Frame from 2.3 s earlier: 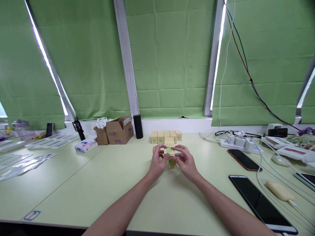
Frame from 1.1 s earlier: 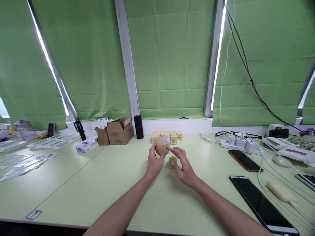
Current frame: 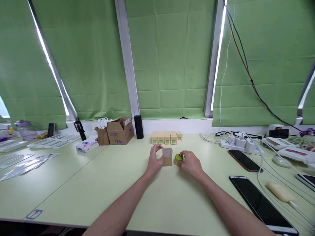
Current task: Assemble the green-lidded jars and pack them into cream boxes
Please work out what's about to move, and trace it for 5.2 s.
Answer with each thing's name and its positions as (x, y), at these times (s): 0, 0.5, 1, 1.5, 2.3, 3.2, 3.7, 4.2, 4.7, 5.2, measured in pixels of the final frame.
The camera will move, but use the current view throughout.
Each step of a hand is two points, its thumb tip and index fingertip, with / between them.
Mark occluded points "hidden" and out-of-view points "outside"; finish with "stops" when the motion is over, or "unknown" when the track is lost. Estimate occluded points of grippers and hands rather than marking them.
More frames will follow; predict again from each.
small cream cardboard box: (167, 158) (167, 160) (172, 165) stops
green-lidded glass jar: (179, 159) (179, 158) (180, 144) (175, 151) (172, 159) (171, 162) (172, 163) (172, 163) (172, 163) hidden
left hand: (165, 155)/(162, 149) (164, 149)/(165, 149) (168, 154)/(169, 152) (166, 157)/(169, 151) (164, 158)/(168, 151) (165, 158)/(168, 152) (166, 156)/(168, 152) (170, 158)/(167, 152) stops
right hand: (183, 162)/(180, 157) (183, 161)/(180, 156) (183, 149)/(183, 142) (178, 155)/(177, 147) (175, 163)/(174, 158) (173, 158)/(172, 161) (182, 153)/(178, 152) (180, 155)/(180, 150) (179, 156)/(179, 151) (175, 157)/(177, 152)

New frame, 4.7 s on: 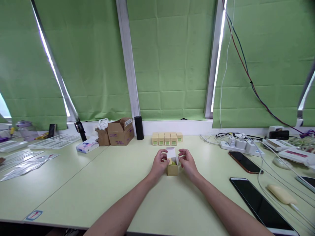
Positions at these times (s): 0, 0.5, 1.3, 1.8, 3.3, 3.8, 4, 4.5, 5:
left hand: (171, 161)/(167, 153) (171, 161)/(167, 153) (170, 161)/(168, 156) (170, 162)/(169, 159) (169, 162)/(170, 158) (167, 159)/(167, 154) (165, 160)/(166, 153) (163, 160)/(164, 154) (166, 164)/(166, 159)
right hand: (179, 157)/(179, 152) (175, 158)/(177, 154) (174, 160)/(175, 155) (177, 158)/(176, 155) (178, 167)/(176, 167) (181, 163)/(178, 159) (183, 160)/(181, 156) (187, 161)/(183, 155) (182, 171)/(179, 159)

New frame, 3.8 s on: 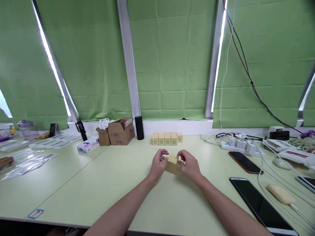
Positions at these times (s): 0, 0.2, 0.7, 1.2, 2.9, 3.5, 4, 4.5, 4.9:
small cream cardboard box: (172, 165) (174, 164) (174, 164) (174, 163) (180, 140) stops
black smartphone with light edge: (262, 205) (262, 205) (262, 205) (262, 205) (262, 205) (262, 205) (262, 205) (255, 204) (255, 205)
right hand: (182, 163)/(179, 159) (183, 160)/(181, 156) (187, 161)/(183, 155) (182, 171)/(179, 158) (180, 139)/(181, 139) (179, 144)/(181, 138) (193, 151)/(194, 145) (246, 197)/(250, 180) (242, 196)/(248, 180)

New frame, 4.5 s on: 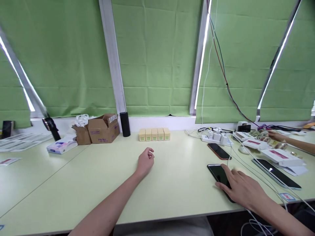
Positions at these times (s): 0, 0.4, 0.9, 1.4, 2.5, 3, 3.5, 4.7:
black smartphone with light edge: (223, 182) (223, 183) (224, 182) (219, 172) stops
right hand: (219, 180)/(222, 166) (216, 180)/(221, 166) (217, 176)/(220, 162) (212, 168)/(217, 156) (219, 163)/(219, 156) (225, 173)/(218, 168) (223, 175)/(216, 172) (235, 172)/(229, 166)

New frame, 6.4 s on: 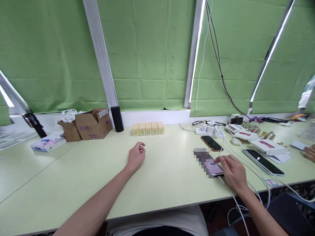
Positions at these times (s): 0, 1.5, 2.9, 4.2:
right hand: (221, 158)/(216, 162) (219, 157)/(214, 155) (216, 153)/(211, 152) (212, 154)/(207, 148)

